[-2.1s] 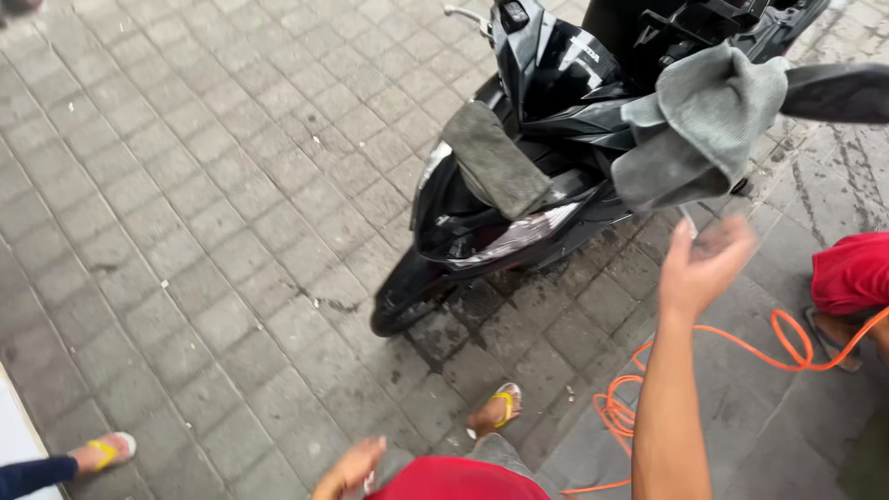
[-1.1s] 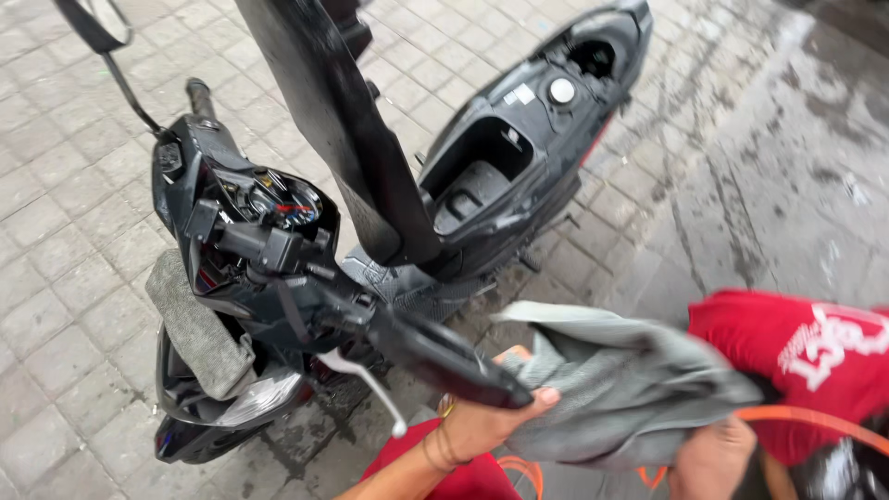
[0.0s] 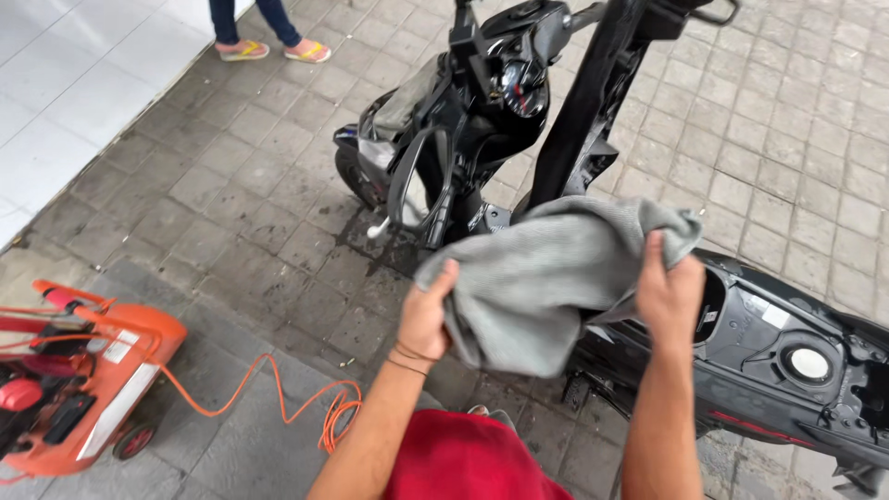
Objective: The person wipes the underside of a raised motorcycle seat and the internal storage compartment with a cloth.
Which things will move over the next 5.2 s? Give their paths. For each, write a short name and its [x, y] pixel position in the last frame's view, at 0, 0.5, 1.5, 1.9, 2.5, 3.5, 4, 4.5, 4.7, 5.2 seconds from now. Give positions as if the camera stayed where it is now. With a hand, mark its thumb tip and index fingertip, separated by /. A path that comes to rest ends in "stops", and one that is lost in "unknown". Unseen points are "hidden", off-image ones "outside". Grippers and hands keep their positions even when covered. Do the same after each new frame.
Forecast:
light gray cloth: [549, 278] [485, 298] [475, 304] [742, 81] outside [608, 127] [722, 15] [657, 76] [615, 134] [620, 168]
black motorcycle seat: [597, 90] [597, 90] [597, 90] [597, 90] [591, 105] [613, 49] [617, 57] [613, 45] [597, 64] [610, 51]
left hand: [460, 261]/[461, 252] [368, 261]/[368, 273] [533, 303]/[536, 297] [589, 26]/outside outside outside outside [644, 4]/outside [615, 18]/outside [632, 14]/outside
right hand: [651, 233]/[637, 262] [601, 267]/[627, 223] [564, 288]/[521, 278] [641, 136]/[704, 90] outside [593, 147]/[592, 127] [731, 26]/[736, 19] [643, 91]/[646, 62] [605, 135]/[606, 100] [618, 153]/[618, 145]

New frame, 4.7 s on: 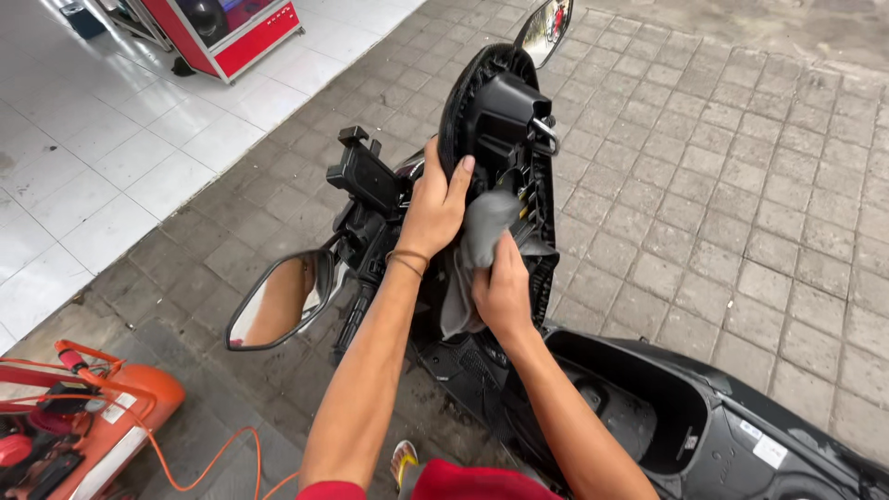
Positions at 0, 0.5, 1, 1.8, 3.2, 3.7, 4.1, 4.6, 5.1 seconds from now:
light gray cloth: [479, 250] [506, 278] [514, 219] [503, 208] [511, 206] [508, 144] [527, 49] [527, 162] [521, 191]
left hand: [465, 149]/[457, 124] [475, 147]/[465, 126] [482, 150]/[470, 134] [469, 144]/[460, 127] [455, 154]/[431, 120] [449, 162]/[433, 119] [461, 155]/[441, 118] [456, 155]/[437, 121] [452, 151]/[433, 118]
right hand: [491, 245]/[485, 213] [517, 259]/[517, 251] [520, 217]/[523, 190] [498, 220]/[500, 190] [531, 183]/[531, 165] [510, 179]/[516, 149] [547, 78]/[532, 48] [534, 173]/[536, 153] [536, 171]/[538, 145]

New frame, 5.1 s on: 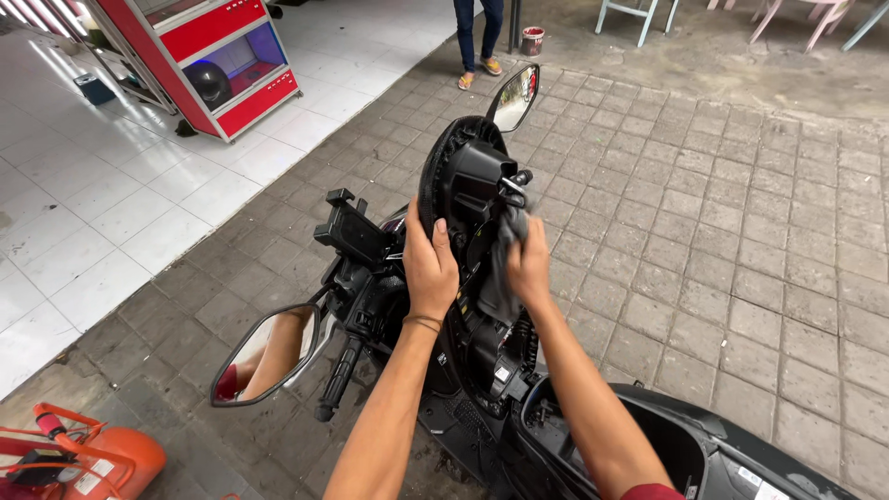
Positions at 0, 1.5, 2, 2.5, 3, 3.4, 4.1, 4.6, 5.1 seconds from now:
light gray cloth: [507, 250] [457, 304] [489, 282] [498, 289] [496, 279] [502, 255] [509, 229] [517, 282] [488, 357]
right hand: [520, 232]/[520, 209] [462, 319]/[455, 290] [494, 298]/[484, 284] [508, 269]/[506, 265] [508, 272]/[511, 257] [500, 269]/[505, 238] [509, 252]/[516, 220] [523, 293]/[522, 268] [487, 369]/[480, 349]

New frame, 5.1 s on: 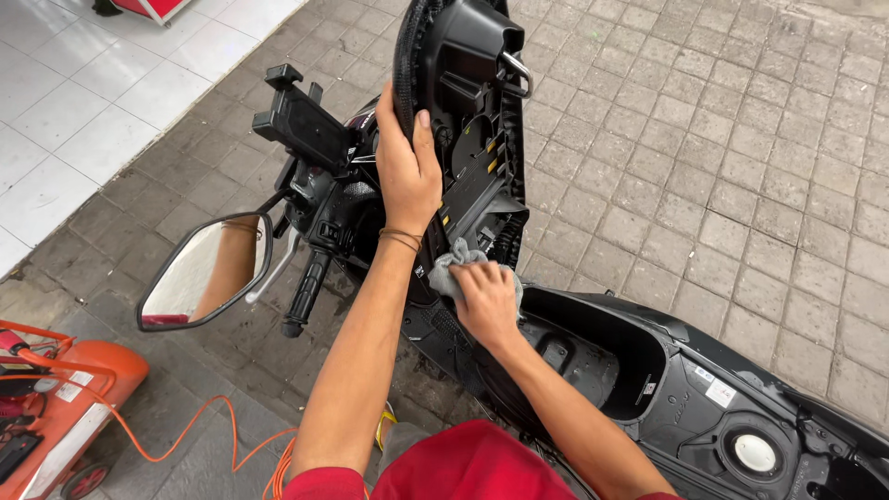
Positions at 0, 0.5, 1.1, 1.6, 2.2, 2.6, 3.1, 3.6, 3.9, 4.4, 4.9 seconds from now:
light gray cloth: [464, 269] [481, 210] [502, 208] [508, 184] [455, 270] [459, 245] [454, 271] [496, 214] [498, 231] [506, 237] [495, 252]
black motorcycle seat: [465, 132] [460, 126] [468, 121] [467, 127] [456, 117] [469, 107] [466, 120] [472, 119] [467, 129] [484, 132] [472, 120]
left hand: [419, 115]/[395, 78] [419, 192]/[391, 162] [433, 165]/[402, 119] [421, 100]/[448, 49] [414, 112]/[444, 55] [422, 112]/[448, 61] [410, 111]/[439, 55] [414, 116]/[447, 63] [416, 118]/[449, 69] [430, 135]/[456, 95] [425, 137]/[448, 96]
right hand: [463, 281]/[456, 261] [488, 239]/[483, 213] [500, 224]/[494, 207] [516, 193]/[502, 187] [467, 256]/[466, 253] [472, 246]/[479, 231] [458, 284]/[464, 263] [491, 236]/[493, 221] [496, 234]/[501, 230] [502, 243]/[505, 236] [485, 238]/[492, 237]

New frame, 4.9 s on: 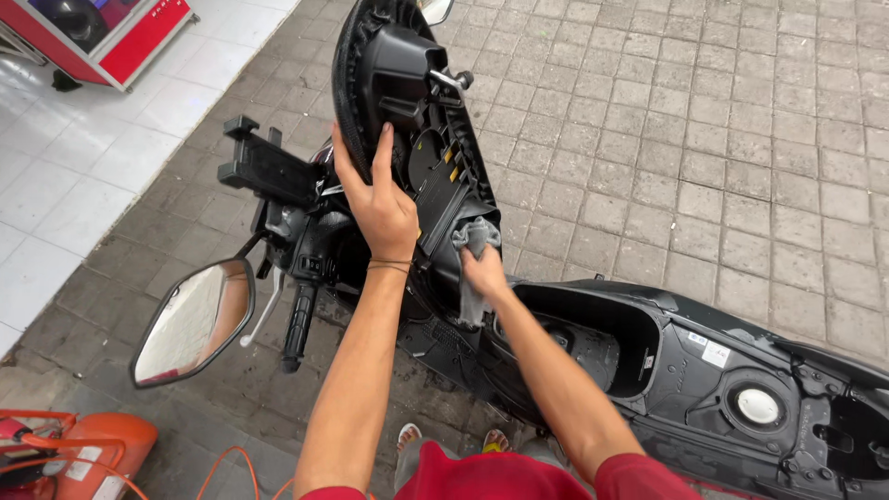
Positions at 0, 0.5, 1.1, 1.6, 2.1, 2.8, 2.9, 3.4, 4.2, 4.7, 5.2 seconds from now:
light gray cloth: [474, 257] [475, 269] [479, 130] [464, 226] [449, 184] [470, 301] [464, 353] [490, 247] [495, 248] [485, 237] [493, 281]
black motorcycle seat: [417, 139] [393, 138] [395, 126] [391, 122] [395, 115] [414, 131] [411, 145] stops
left hand: [376, 162]/[391, 121] [367, 169]/[383, 131] [379, 175]/[397, 135] [375, 171]/[391, 132] [383, 170]/[392, 131] [421, 221]/[429, 188] [466, 267]/[479, 239] [482, 269]/[478, 233] [485, 275]/[477, 227] [493, 284]/[477, 230] [492, 284]/[477, 232]
right hand: [462, 245]/[469, 243] [473, 249]/[477, 250] [467, 121]/[470, 108] [456, 236]/[460, 229] [447, 204]/[433, 200] [479, 292]/[480, 279] [471, 288]/[470, 273] [490, 244]/[491, 235] [497, 244]/[487, 235] [476, 239]/[482, 230] [488, 257]/[485, 258]

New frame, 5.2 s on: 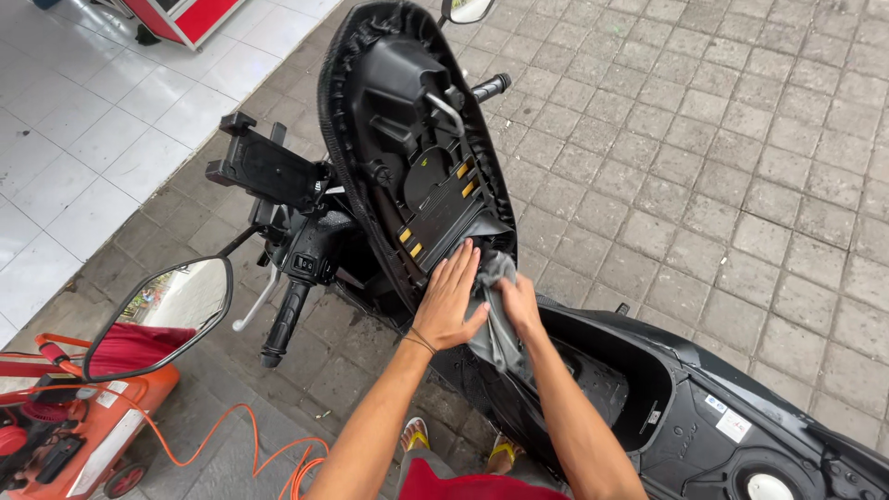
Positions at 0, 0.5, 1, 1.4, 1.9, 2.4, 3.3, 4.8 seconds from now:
light gray cloth: [496, 299] [496, 259] [490, 266] [464, 348] [481, 302] [493, 289] [504, 256] [488, 294]
black motorcycle seat: [414, 150] [405, 154] [409, 153] [410, 158] [409, 150] [398, 153] stops
left hand: [485, 307]/[478, 249] [486, 305]/[477, 250] [478, 292]/[480, 247] [478, 291]/[480, 248] [478, 289]/[481, 246] [470, 287]/[485, 256] [468, 292]/[485, 270] [477, 297]/[484, 255]
right hand: [494, 273]/[492, 273] [494, 273]/[500, 242] [483, 272]/[485, 250] [466, 314]/[462, 307] [483, 295]/[480, 307] [479, 303]/[486, 282] [490, 264]/[492, 263] [468, 295]/[467, 288]

